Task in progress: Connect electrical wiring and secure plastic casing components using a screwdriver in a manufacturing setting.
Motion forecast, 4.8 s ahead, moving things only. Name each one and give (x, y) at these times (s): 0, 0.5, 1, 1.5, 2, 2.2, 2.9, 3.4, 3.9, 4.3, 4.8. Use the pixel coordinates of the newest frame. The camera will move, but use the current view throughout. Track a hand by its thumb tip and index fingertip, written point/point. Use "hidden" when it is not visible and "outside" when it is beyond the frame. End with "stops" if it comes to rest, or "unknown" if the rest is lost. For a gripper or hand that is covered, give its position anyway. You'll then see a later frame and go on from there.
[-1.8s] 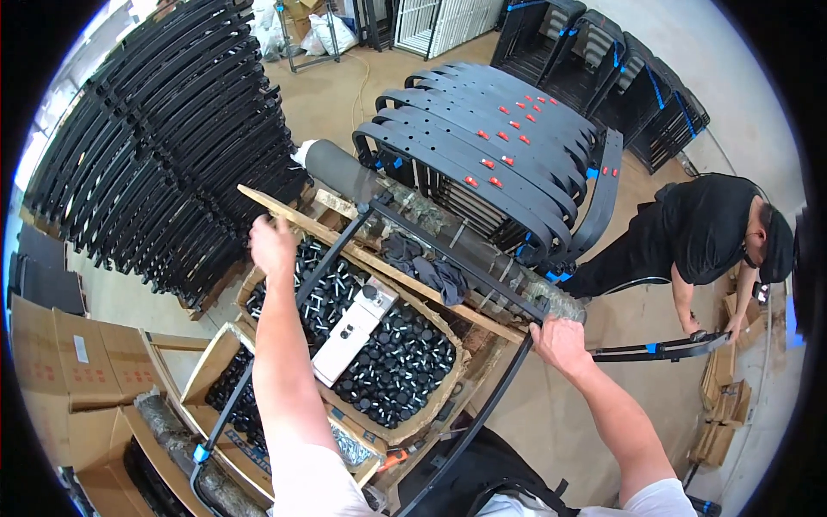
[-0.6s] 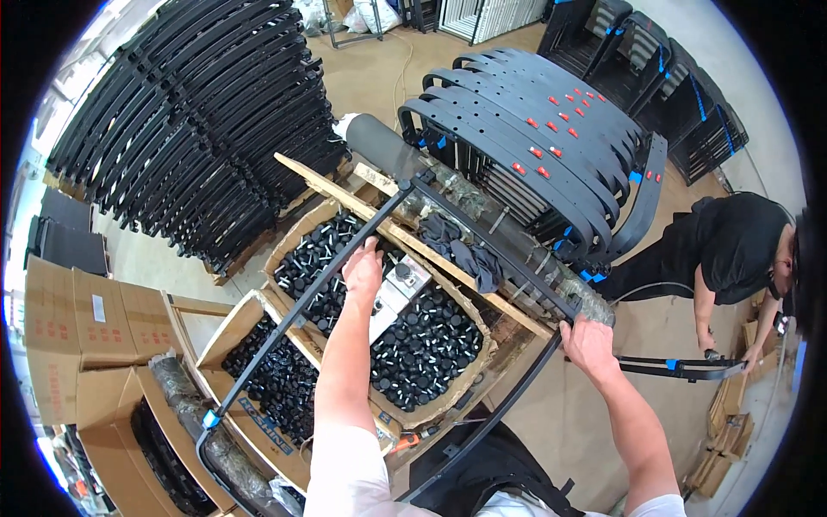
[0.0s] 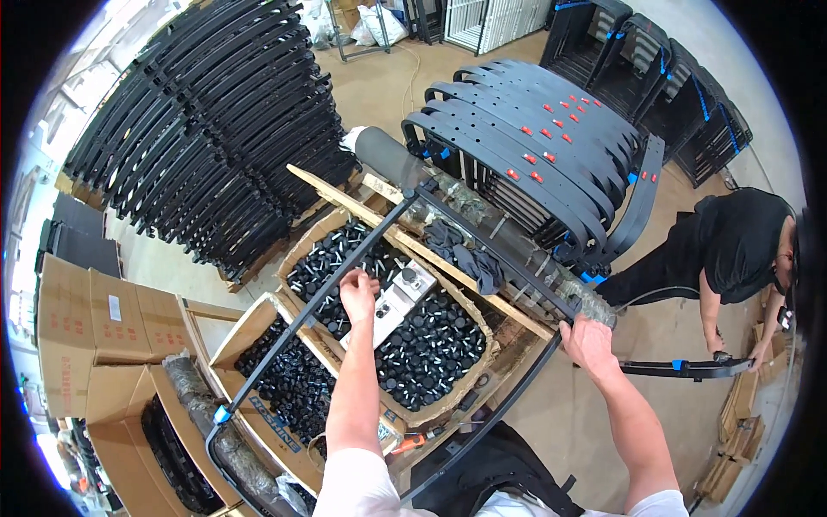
black tubular metal frame with blue clips: (392, 355) (379, 370) (379, 370) (379, 370) (380, 381) (379, 383) (379, 380) (375, 378) (374, 379) (375, 378) (382, 373)
black round threaded knob: (363, 280) (408, 386) (332, 342) (286, 319) hidden hidden hidden hidden hidden hidden hidden
black round threaded knob: hidden (399, 402) (397, 453) (380, 480) (379, 492) (387, 495) (442, 473) (451, 474) (452, 473) (454, 472) hidden
left hand: (359, 273)/(359, 273) (412, 394)/(398, 383) (400, 455)/(393, 440) (386, 487)/(383, 471) (383, 497)/(379, 483) (391, 499)/(385, 485) (447, 482)/(443, 467) (453, 480)/(451, 464) (453, 478)/(450, 468) (452, 476)/(451, 467) (459, 470)/(458, 460)
right hand: (562, 328)/(579, 328) (416, 391)/(409, 376) (340, 351)/(328, 340) (294, 321)/(282, 318) (281, 322)/(286, 306) (274, 322)/(286, 307) (269, 317)/(266, 306) (282, 322)/(282, 313) (279, 321)/(285, 305) (268, 320)/(281, 302) (299, 322)/(296, 303)

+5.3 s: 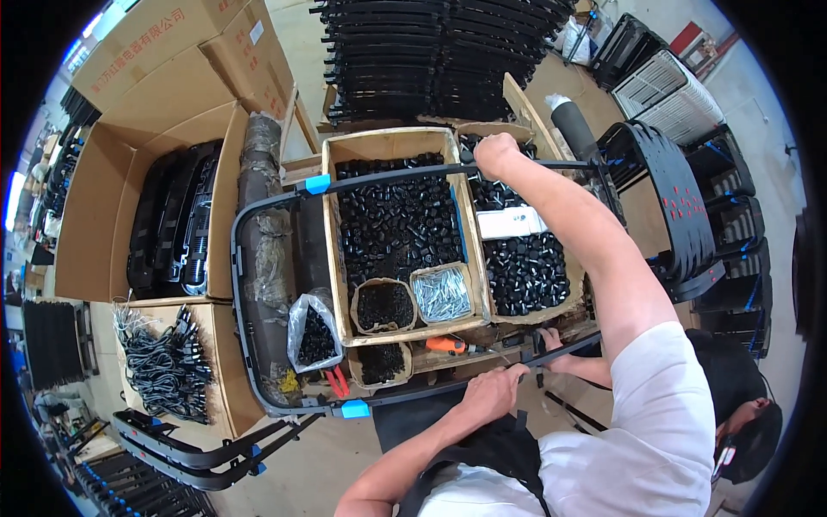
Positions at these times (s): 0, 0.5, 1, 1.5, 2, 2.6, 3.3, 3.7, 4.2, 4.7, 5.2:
black tubular metal frame with blue clips: (439, 278) (436, 277) (429, 276) (422, 274) (419, 264) (431, 262) (428, 250) (424, 254) (426, 253) (440, 259) (446, 255)
black power cord: hidden hidden hidden hidden hidden hidden (148, 387) (110, 407) (81, 438) (346, 373) (394, 362)
left hand: (517, 381)/(523, 372) (521, 377)/(519, 359) (520, 374)/(526, 369) (521, 375)/(519, 358) (521, 367)/(521, 351) (177, 377)/(171, 387) (155, 376)/(161, 381) (105, 401)/(103, 392) unknown
right hand: (486, 163)/(487, 159) (484, 158)/(483, 155) (474, 158)/(475, 157) (464, 168)/(467, 157) (467, 227)/(468, 209) (517, 361)/(534, 347) (534, 359)/(537, 345) (535, 357)/(536, 345) (534, 359)/(534, 350) (535, 365)/(535, 359) (539, 370)/(539, 363)

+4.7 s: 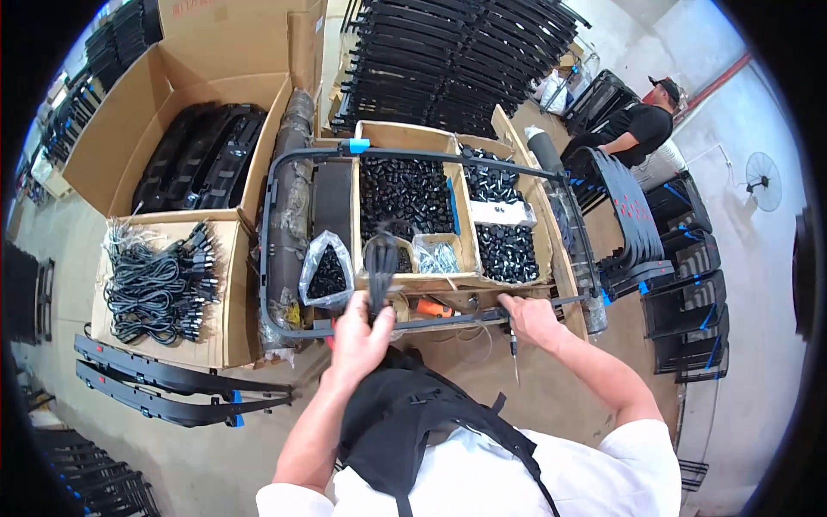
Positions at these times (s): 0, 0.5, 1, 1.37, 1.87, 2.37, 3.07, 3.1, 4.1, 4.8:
black power cord: (380, 274) (412, 283) (413, 289) (414, 289) (423, 301) (416, 305) (403, 307) (405, 309) (430, 349) (405, 371)
left hand: (388, 308)/(381, 301) (413, 311)/(402, 307) (413, 315)/(401, 309) (412, 316)/(403, 308) (415, 317)/(420, 334) (414, 322)/(416, 339) (423, 329)/(423, 331) (429, 336)/(426, 332) (450, 359)/(453, 378) (386, 430)/(374, 425)
right hand: (521, 316)/(520, 312) (524, 324)/(523, 318) (502, 314)/(518, 310) (499, 315)/(515, 309) (454, 229)/(438, 237) (457, 210)/(445, 219) (433, 356)/(438, 353) (438, 357)/(443, 353) (446, 230)/(437, 238) (407, 263)/(384, 271)

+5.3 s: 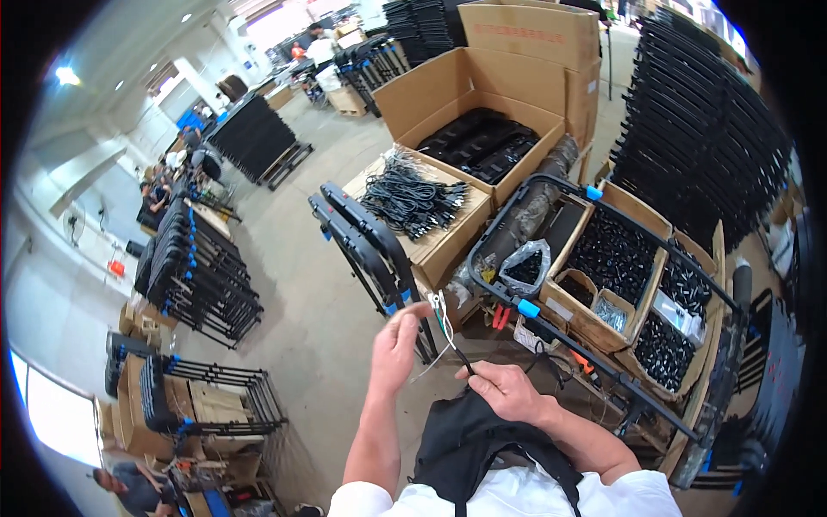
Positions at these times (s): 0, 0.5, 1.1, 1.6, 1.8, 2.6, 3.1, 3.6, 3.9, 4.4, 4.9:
black power cord: (468, 367) (480, 381) (490, 358) (492, 349) (495, 350) (496, 343) (494, 340) (486, 339) (480, 340) (467, 320) (477, 323)
left hand: (409, 319)/(419, 309) (455, 333)/(469, 334) (460, 326)/(455, 326) (474, 316)/(483, 322) (474, 312)/(486, 314) (487, 308)/(492, 315) (488, 305)/(492, 313) (487, 304)/(490, 312) (485, 307)/(487, 314) (449, 321)/(449, 318) (462, 349)/(466, 349)
right hand: (473, 382)/(463, 375) (486, 396)/(479, 389) (493, 368)/(492, 361) (492, 357)/(490, 352) (495, 358)/(492, 358) (497, 353)/(493, 360) (493, 348)/(488, 355) (486, 350)/(479, 356) (480, 352)/(472, 357) (474, 328)/(464, 333) (472, 322)/(466, 331)

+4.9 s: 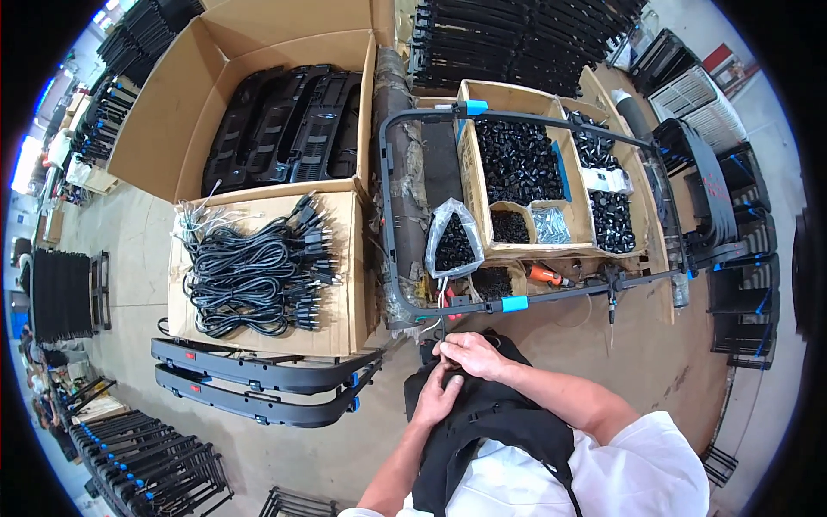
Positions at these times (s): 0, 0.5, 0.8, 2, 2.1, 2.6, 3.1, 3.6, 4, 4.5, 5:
black power cord: (441, 339) (441, 339) (433, 341) (421, 297) (420, 297) (427, 301) (430, 299) (432, 298) (435, 298) (440, 313) (437, 321)
small black plastic cord clip: hidden hidden hidden hidden hidden hidden hidden (445, 241) (452, 242) (480, 340) (441, 316)
left hand: (452, 375)/(451, 367) (444, 371)/(449, 375) (432, 375)/(441, 378) (428, 321)/(434, 321) (430, 320)/(436, 320) (432, 318)/(438, 319) stops
right hand: (441, 347)/(439, 356) (452, 299)/(461, 301) (424, 289)/(427, 296) (400, 262)/(400, 255) (401, 262)/(401, 254) (441, 240)/(439, 240) (447, 264)/(444, 256) (453, 248)/(448, 242) (457, 244)/(457, 244) (486, 339)/(479, 337) (442, 312)/(436, 315)

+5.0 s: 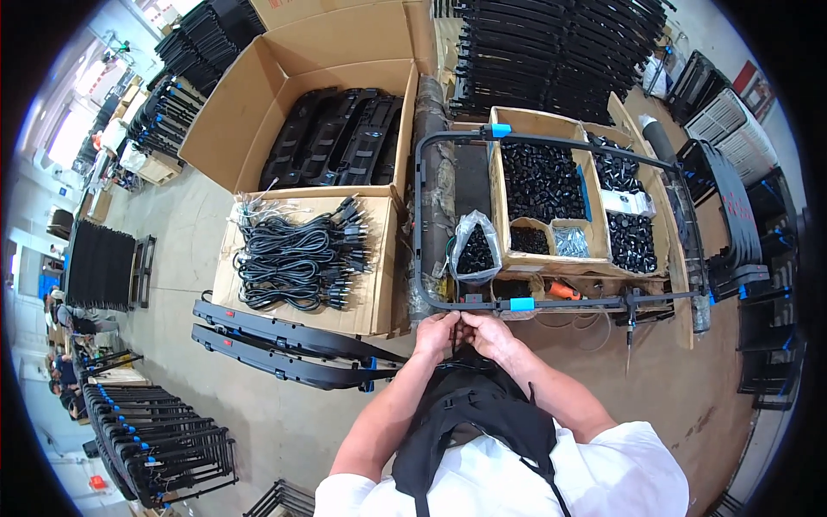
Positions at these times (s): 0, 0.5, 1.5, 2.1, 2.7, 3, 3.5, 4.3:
small black plastic cord clip: (461, 317) (459, 319) (445, 315) (446, 319) (446, 319) (447, 320) (455, 331) (451, 336)
red-handled pliers: (470, 313) (470, 313) (470, 313) (470, 313) (470, 313) (470, 313) (470, 313) (480, 328)
left hand: (456, 313)/(459, 318) (456, 319)/(461, 331) (452, 319)/(455, 316) (455, 320)/(460, 323) (456, 322)/(461, 322) (455, 324)/(461, 326) (451, 335)/(457, 334) (451, 339)/(459, 341)
right hand: (463, 313)/(457, 316) (467, 325)/(460, 319) (455, 318)/(449, 314) (455, 323)/(448, 323) (457, 322)/(449, 322) (457, 324)/(450, 324) (481, 344)/(482, 333) (477, 340)/(484, 337)

